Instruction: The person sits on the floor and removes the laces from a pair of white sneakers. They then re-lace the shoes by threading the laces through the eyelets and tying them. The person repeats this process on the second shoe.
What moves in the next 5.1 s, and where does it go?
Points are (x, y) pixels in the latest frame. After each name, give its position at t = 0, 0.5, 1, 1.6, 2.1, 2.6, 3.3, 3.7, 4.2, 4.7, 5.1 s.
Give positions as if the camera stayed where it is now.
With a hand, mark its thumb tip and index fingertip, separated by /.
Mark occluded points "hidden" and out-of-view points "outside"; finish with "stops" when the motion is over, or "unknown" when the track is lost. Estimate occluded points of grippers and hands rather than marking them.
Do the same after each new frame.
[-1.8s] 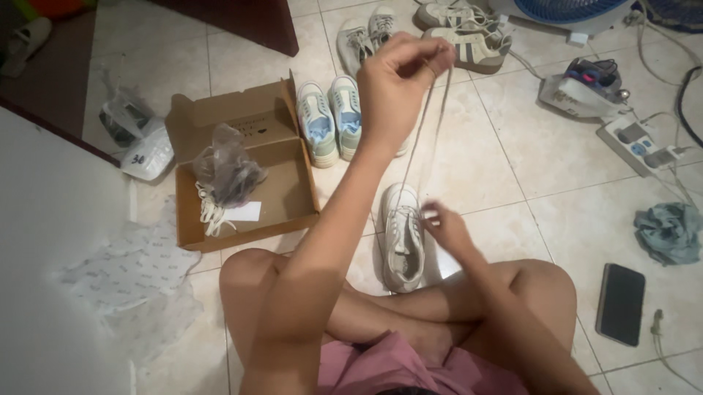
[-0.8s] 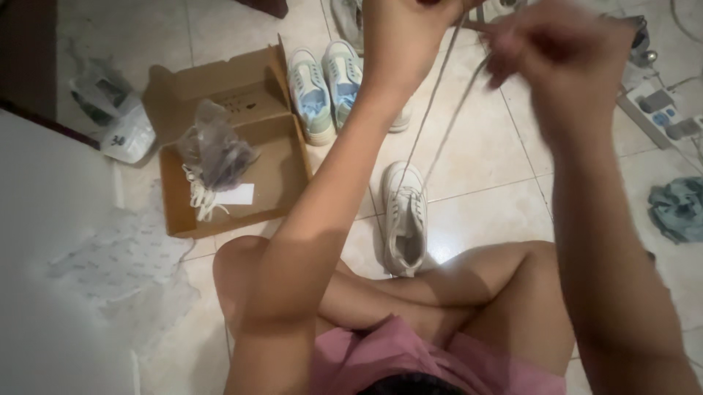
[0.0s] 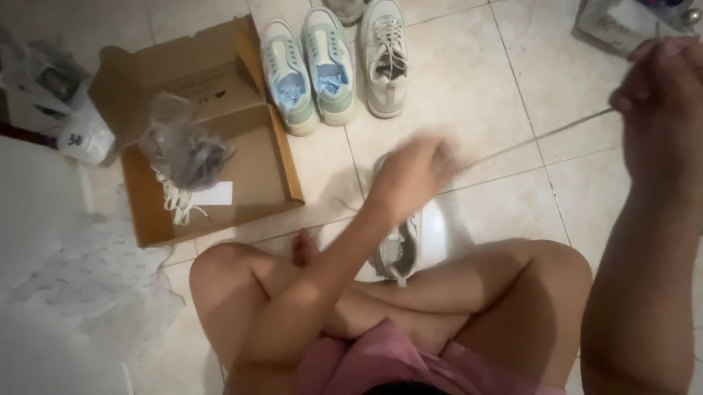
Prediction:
white sneaker: (400, 223) (402, 205) (402, 198) (404, 196) (404, 195) (404, 196) (404, 200) (403, 207) (396, 213) (392, 215) (393, 220)
white shoelace: (483, 160) (414, 191) (411, 194) (409, 196) (409, 197) (406, 198) (411, 192) (409, 194) (415, 212) (422, 262) (408, 213)
left hand: (459, 171)/(446, 153) (400, 203)/(397, 194) (422, 222)/(414, 199) (421, 222)/(417, 200) (421, 221)/(417, 200) (421, 220)/(416, 199) (422, 223)/(411, 204) (420, 222)/(411, 203) (418, 219)/(406, 198) (412, 212)/(396, 192) (378, 208)/(374, 198)
right hand: (647, 61)/(636, 74) (437, 193)/(431, 186) (425, 194)/(422, 189) (423, 198)/(419, 193) (421, 201)/(417, 196) (417, 198)/(412, 189) (422, 209)/(416, 199) (431, 213)/(420, 205) (444, 257)/(431, 245) outside (546, 285)/(540, 271)

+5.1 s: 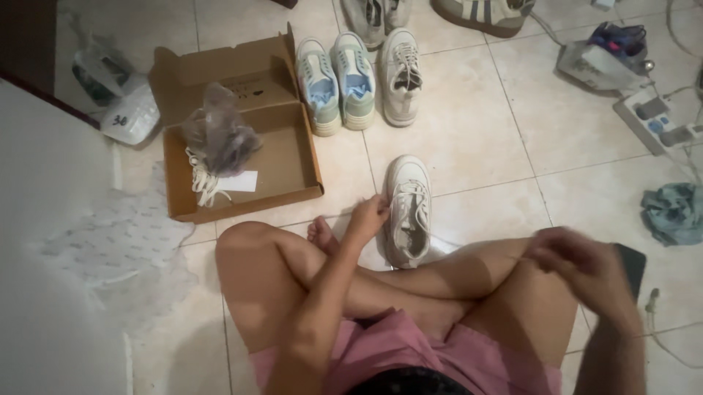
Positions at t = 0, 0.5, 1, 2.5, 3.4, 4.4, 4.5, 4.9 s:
white sneaker: (409, 211) (409, 211) (409, 211) (398, 199) stops
white shoelace: (417, 208) (399, 201) (427, 196) (399, 175) (398, 177) (394, 184) (394, 183) (392, 178)
left hand: (386, 210)/(383, 201) (369, 210)/(368, 216) (430, 175)/(433, 166) (394, 215)/(390, 193) (399, 217)/(389, 194) stops
right hand: (543, 260)/(538, 249) (547, 231)/(555, 211) (418, 233)/(414, 231) (395, 180)/(398, 179) (395, 182)/(399, 180) (390, 186)/(393, 183) (390, 186)/(394, 183) (395, 184)/(387, 167)

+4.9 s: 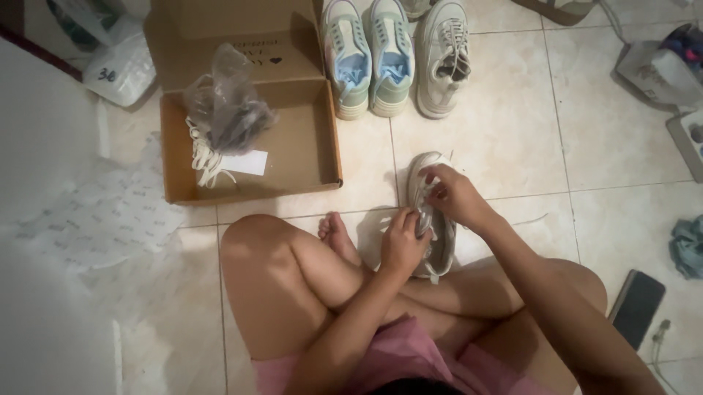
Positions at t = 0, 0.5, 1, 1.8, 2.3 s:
white sneaker: (433, 215) (432, 215) (432, 213) (437, 222) (456, 235)
white shoelace: (427, 193) (425, 196) (425, 197) (458, 307) (461, 235)
left hand: (428, 231)/(417, 214) (428, 231)/(417, 214) (425, 232)/(416, 213) (437, 230)/(433, 214) (454, 261)/(448, 251)
right hand: (430, 201)/(422, 181) (425, 208)/(416, 190) (430, 224)/(418, 208) outside (474, 243)/(481, 215)

